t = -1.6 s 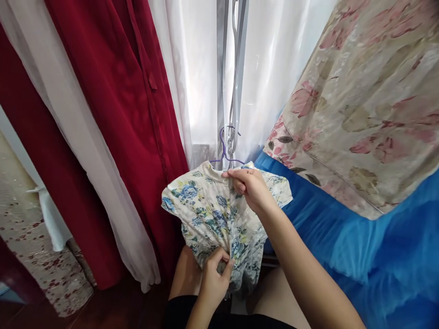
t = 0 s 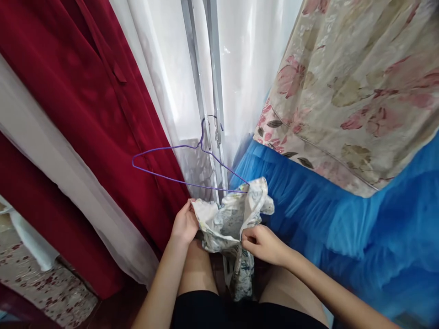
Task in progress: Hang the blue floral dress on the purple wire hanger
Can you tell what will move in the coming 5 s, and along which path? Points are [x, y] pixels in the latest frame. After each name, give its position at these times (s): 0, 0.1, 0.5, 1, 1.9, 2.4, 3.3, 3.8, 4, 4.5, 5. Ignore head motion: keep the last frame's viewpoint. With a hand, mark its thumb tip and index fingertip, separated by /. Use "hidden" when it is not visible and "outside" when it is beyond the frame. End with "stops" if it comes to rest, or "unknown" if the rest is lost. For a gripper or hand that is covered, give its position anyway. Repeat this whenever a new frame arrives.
blue floral dress: [235, 233] [234, 240] [245, 270] [268, 234] [217, 206] [213, 215] [144, 308] [220, 222] [213, 217] [222, 230] [221, 232]
purple wire hanger: [199, 154] [199, 154] [199, 154] [199, 154] [199, 154] [199, 154] [168, 219] [233, 136] [219, 139] [224, 153] [224, 153]
right hand: [246, 241]/[252, 247] [246, 248]/[245, 242] [247, 264]/[236, 249] [287, 182]/[293, 183] [240, 166]/[231, 163] [267, 167]/[274, 174] [235, 247]/[218, 207] [267, 177]/[271, 146] [258, 182]/[256, 146] [258, 219]/[258, 212] [241, 236]/[241, 243]

